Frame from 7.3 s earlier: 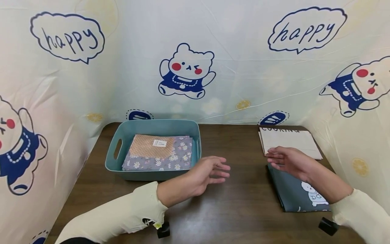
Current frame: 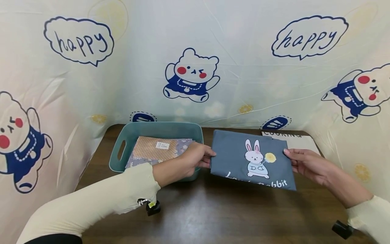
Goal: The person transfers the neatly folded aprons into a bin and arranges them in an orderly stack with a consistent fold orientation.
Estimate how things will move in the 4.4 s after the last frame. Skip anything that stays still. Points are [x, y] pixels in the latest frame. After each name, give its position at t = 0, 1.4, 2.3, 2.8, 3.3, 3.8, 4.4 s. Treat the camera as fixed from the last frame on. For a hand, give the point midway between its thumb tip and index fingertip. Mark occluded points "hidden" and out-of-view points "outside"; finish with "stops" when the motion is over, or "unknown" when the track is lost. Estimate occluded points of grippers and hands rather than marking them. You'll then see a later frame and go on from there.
blue-gray folded apron with rabbit print: [252, 159] [236, 152] [228, 150] [218, 146] [209, 142] [195, 142] [177, 142]
left hand: [210, 153] [194, 145] [186, 144] [176, 143] [166, 142] [152, 141] [136, 138]
right hand: [277, 154] [265, 147] [256, 144] [245, 139] [234, 135] [220, 132] [205, 130]

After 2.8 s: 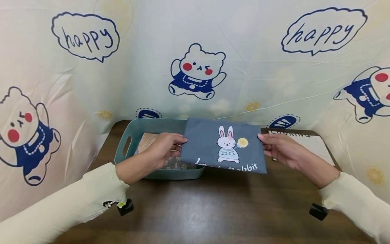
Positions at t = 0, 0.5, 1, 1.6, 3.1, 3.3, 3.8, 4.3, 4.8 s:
blue-gray folded apron with rabbit print: [223, 145] [213, 141] [199, 141] [181, 139] [163, 141] [163, 144] [170, 149] stops
left hand: [181, 141] [171, 140] [157, 139] [141, 135] [125, 135] [126, 139] [135, 141] [173, 142] [212, 146]
right hand: [251, 138] [240, 134] [226, 131] [210, 128] [193, 132] [194, 132] [201, 132] [230, 134] [268, 138]

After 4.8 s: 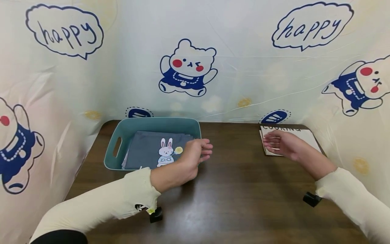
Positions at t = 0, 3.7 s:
white folded apron with COOKING lettering: [296, 138] [290, 145]
left hand: [204, 145] [255, 140]

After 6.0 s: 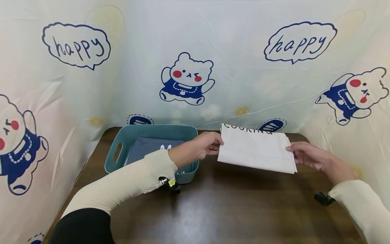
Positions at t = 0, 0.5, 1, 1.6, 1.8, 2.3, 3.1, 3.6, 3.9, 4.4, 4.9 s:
white folded apron with COOKING lettering: [256, 149] [243, 148] [234, 146] [225, 144] [222, 144] [214, 146] [201, 149] [186, 150] [178, 149] [164, 147] [156, 148]
left hand: [219, 141] [203, 140] [193, 137] [184, 135] [181, 135] [173, 139] [158, 144] [144, 145] [136, 144] [124, 142] [113, 143]

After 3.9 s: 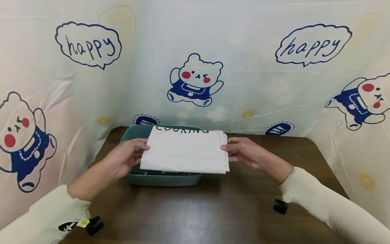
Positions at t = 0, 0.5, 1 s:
white folded apron with COOKING lettering: [185, 150] [172, 148] [163, 149]
left hand: [144, 144] [132, 142] [121, 143]
right hand: [215, 146] [203, 146] [193, 145]

